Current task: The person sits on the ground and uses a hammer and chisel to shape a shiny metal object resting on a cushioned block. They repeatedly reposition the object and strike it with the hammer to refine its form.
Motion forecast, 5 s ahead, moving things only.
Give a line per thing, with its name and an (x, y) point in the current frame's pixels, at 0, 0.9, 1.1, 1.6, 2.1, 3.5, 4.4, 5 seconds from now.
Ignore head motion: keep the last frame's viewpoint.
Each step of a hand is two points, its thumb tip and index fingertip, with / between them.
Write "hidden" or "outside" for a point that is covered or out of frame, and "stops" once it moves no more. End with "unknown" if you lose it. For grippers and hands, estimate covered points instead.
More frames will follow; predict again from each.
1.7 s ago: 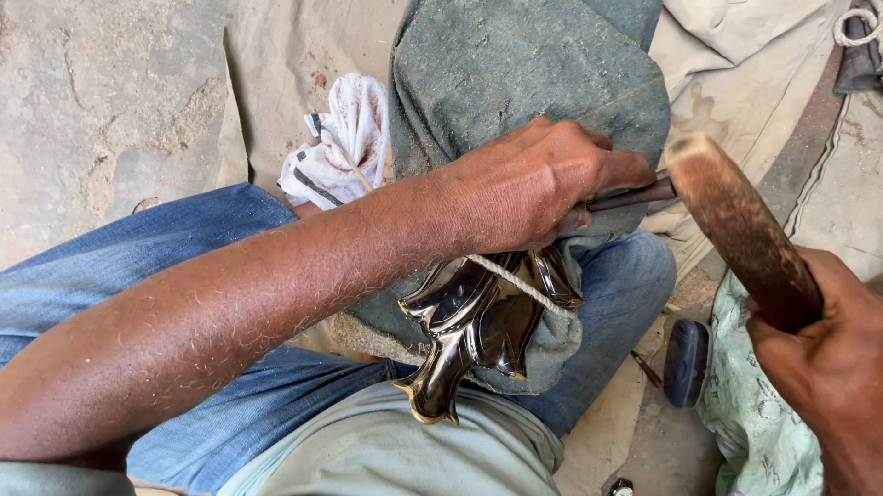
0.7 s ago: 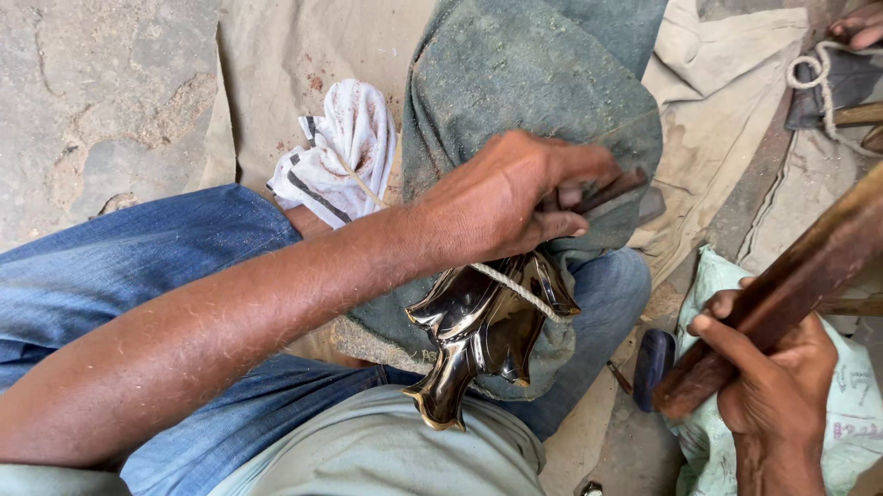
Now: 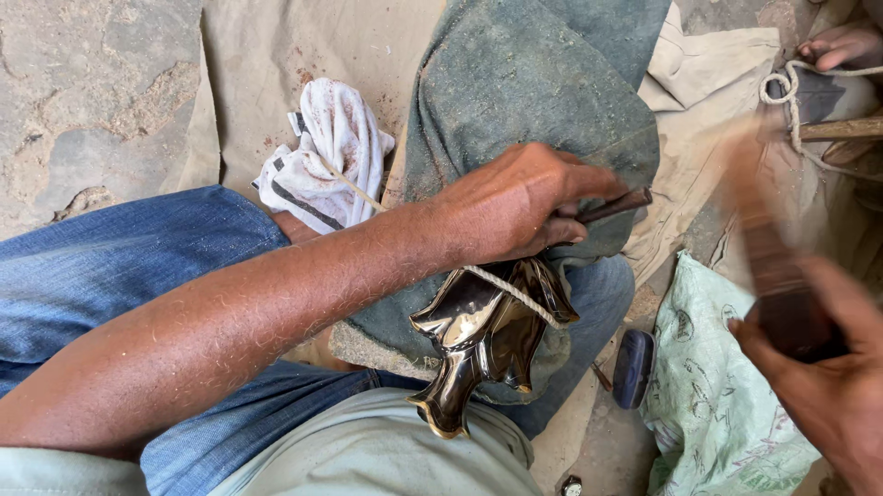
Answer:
wooden mallet stick: (767, 248) (844, 316) (853, 300) (684, 113) (750, 215) (565, 372) (596, 399) (610, 422)
metal chisel: (602, 211) (587, 212) (544, 203) hidden hidden (563, 253) (572, 258) (466, 400)
shiny leaf-shaped metal ornament: (488, 320) (488, 320) (488, 320) (509, 323) (512, 354) (499, 334) (503, 358) (514, 354)
left hand: (584, 242)/(630, 185) (575, 235)/(620, 186) (513, 233)/(527, 207) (545, 368)/(509, 263) (468, 318)/(484, 267) (583, 267)/(579, 255) (595, 289)/(604, 253) (519, 400)/(520, 383)
right hand: (735, 319)/(772, 276) (779, 296)/(813, 288) (767, 282)/(842, 244) (608, 161)/(646, 134) (658, 265)/(696, 230) (510, 390)/(555, 374) (512, 420)/(544, 404) (509, 418)/(543, 411)

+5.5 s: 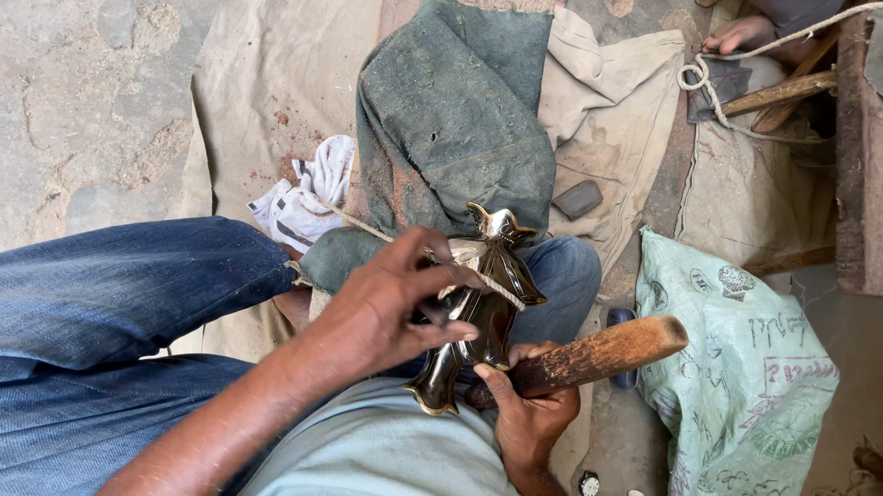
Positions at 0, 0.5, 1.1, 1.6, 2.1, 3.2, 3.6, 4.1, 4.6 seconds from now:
wooden mallet stick: (582, 361) (579, 358) (583, 353) (572, 337) (580, 331) (724, 190) (696, 235) (717, 233) (785, 167)
metal chisel: (428, 309) (413, 292) hidden hidden (460, 181) (518, 195) stops
shiny leaf-shaped metal ornament: (477, 306) (472, 307) (482, 285) (473, 311) (468, 305) (458, 299) stops
thin white rope: (494, 287) (494, 287) (425, 271) (487, 290) (468, 277) stops
left hand: (468, 347)/(478, 287) (456, 349)/(412, 273) (500, 367)/(515, 337) (449, 303)/(476, 269) (464, 213)/(469, 184) (513, 222)/(532, 171) (515, 224)/(537, 172) (516, 223)/(540, 174) (510, 221)/(539, 172)
right hand: (484, 369)/(526, 355) (484, 368)/(521, 351) (492, 370)/(527, 347) (478, 369)/(516, 345) (495, 371)/(531, 337) (704, 286)/(726, 274) (711, 285)/(723, 273) (718, 294)/(717, 279) (750, 292)/(735, 277)

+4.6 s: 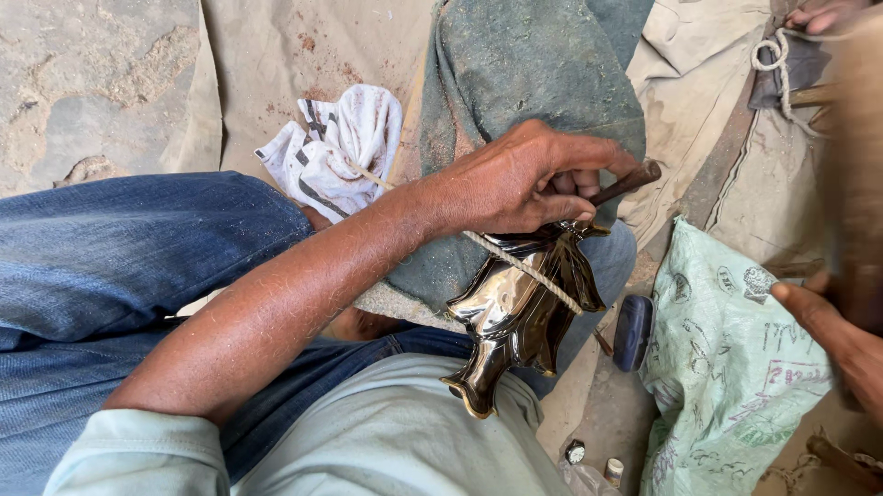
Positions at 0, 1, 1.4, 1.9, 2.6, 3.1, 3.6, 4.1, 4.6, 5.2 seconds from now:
wooden mallet stick: (858, 179) (824, 203) (810, 213) outside (845, 172) hidden hidden hidden hidden hidden
metal chisel: (614, 190) (592, 181) (587, 180) (570, 185) (574, 183) (569, 176) (537, 210) (507, 242) (496, 242) (490, 248)
shiny leaf-shaped metal ornament: (521, 296) (521, 296) (521, 296) (521, 296) (521, 296) (521, 296) (521, 296) (521, 296) (522, 301) (558, 300)
left hand: (590, 216)/(642, 167) (590, 208)/(633, 148) (593, 205)/(623, 157) (582, 208)/(581, 176) (575, 205)/(573, 174) (570, 204)/(568, 176) (530, 239)/(524, 211) (530, 253)/(532, 222) (518, 262)/(507, 226) (514, 268)/(494, 240)
right hand: (785, 303)/(769, 284) (823, 288)/(828, 278) (844, 280)/(858, 276) (858, 271)/(879, 283) outside (877, 229)/outside (576, 275)/(587, 276) (461, 304)/(471, 302) (475, 383)/(447, 341) (540, 411)/(534, 336)

